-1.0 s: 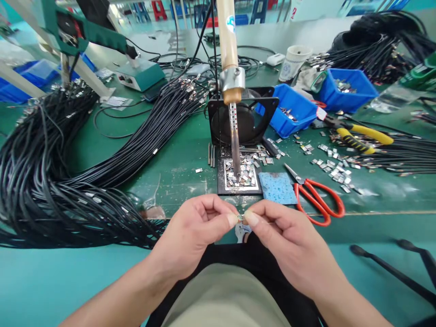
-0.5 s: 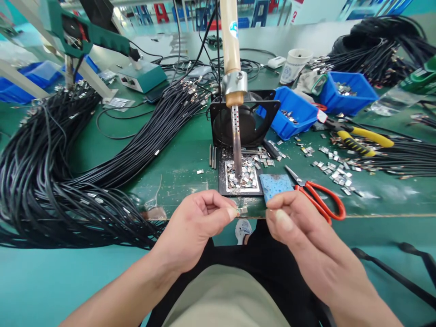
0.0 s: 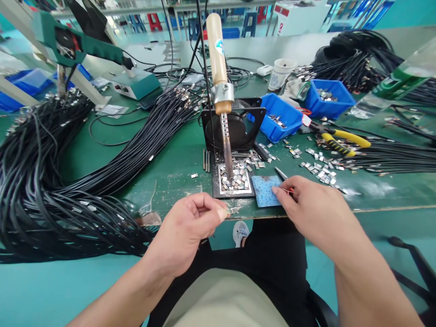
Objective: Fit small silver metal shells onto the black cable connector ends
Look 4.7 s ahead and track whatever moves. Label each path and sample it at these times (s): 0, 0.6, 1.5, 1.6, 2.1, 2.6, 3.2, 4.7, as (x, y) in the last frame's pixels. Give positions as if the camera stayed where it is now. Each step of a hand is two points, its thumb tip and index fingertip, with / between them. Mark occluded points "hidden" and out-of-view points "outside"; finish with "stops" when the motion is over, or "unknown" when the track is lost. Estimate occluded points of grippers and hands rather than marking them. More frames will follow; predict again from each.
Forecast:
blue square sponge: (266, 191) (235, 201) (225, 204) (222, 201) (224, 201) (272, 178) stops
black cable with silver connector: (232, 212) (218, 222) (208, 228) (210, 227) (209, 227) (232, 204) (234, 202) (233, 192)
left hand: (229, 210)/(220, 217) (216, 220)/(202, 233) (206, 225)/(193, 239) (207, 225)/(194, 239) (208, 224)/(193, 240) (230, 201)/(220, 210) (231, 199)/(223, 205) (234, 190)/(223, 199)
right hand: (277, 189)/(282, 193) (249, 196)/(253, 203) (241, 201)/(245, 209) (240, 200)/(244, 208) (241, 205)/(244, 213) (289, 191)/(302, 181) (248, 211)/(249, 214) (240, 201)/(238, 199)

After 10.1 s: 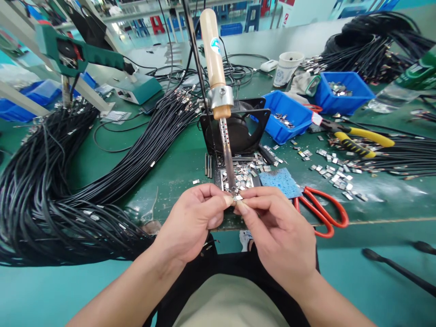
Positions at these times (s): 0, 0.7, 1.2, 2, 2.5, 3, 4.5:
black cable with silver connector: (236, 198) (236, 198) (236, 198) (236, 198) (235, 199) (236, 198) (248, 229)
left hand: (238, 196)/(224, 205) (237, 196)/(223, 205) (238, 195)/(224, 204) (237, 195)/(224, 204) (237, 196)/(223, 206) (236, 196)/(224, 206) (247, 232)/(243, 236)
right hand: (244, 207)/(242, 207) (243, 207)/(241, 207) (243, 207)/(241, 206) (243, 207)/(241, 207) (242, 209)/(241, 208) (242, 210)/(241, 209) (260, 227)/(265, 234)

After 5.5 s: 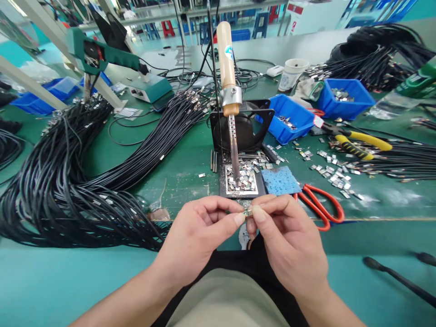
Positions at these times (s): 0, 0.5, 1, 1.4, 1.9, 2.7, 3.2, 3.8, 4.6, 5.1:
black cable with silver connector: (247, 213) (246, 210) (241, 202) (241, 195) (240, 191) stops
left hand: (249, 215)/(248, 214) (247, 211)/(245, 219) (241, 200)/(231, 214) (241, 194)/(232, 208) (242, 191)/(231, 203) (241, 189)/(231, 201) stops
right hand: (257, 210)/(260, 218) (253, 208)/(257, 216) (250, 209)/(249, 206) (246, 204)/(245, 201) (246, 200)/(246, 197) (245, 198)/(244, 196) (245, 196)/(244, 197) stops

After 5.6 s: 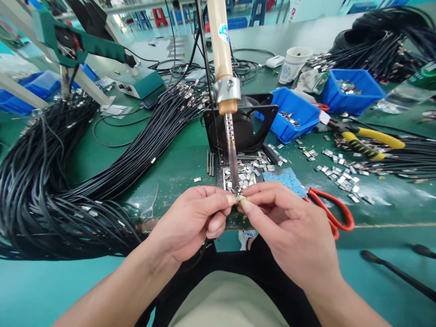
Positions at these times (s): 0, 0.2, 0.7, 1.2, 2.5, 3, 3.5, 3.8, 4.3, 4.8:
black cable with silver connector: (238, 198) (239, 198) (238, 198) (244, 218) (249, 262) (253, 258) (252, 257) (247, 252) (242, 267) (240, 263)
left hand: (238, 198)/(229, 212) (237, 197)/(229, 211) (238, 198)/(228, 211) (246, 220)/(241, 228) (259, 289)/(251, 295) (256, 285)/(246, 274) (252, 276)/(245, 272) (242, 270)/(240, 270) (242, 272)/(235, 288) (203, 227)/(205, 215)
right hand: (245, 204)/(245, 208) (245, 205)/(245, 207) (246, 206)/(245, 210) (251, 212)/(253, 219) (257, 258)/(258, 265) (266, 262)/(269, 266) (265, 260)/(267, 265) (276, 254)/(277, 256) (247, 281)/(243, 291) (260, 222)/(260, 228)

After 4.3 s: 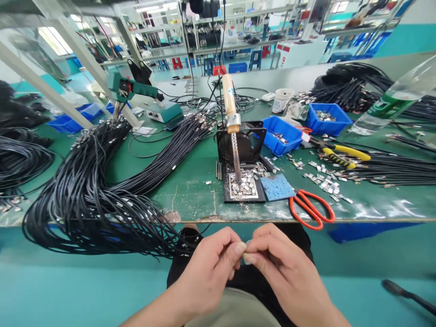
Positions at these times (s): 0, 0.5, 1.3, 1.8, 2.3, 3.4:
left hand: (244, 243)/(240, 261) (218, 203)/(218, 197) (227, 194)/(228, 186) stops
right hand: (249, 252)/(246, 260) (257, 208)/(257, 213) (251, 200)/(250, 204) (252, 199)/(251, 204) (251, 199)/(250, 204) (249, 197)/(248, 203)

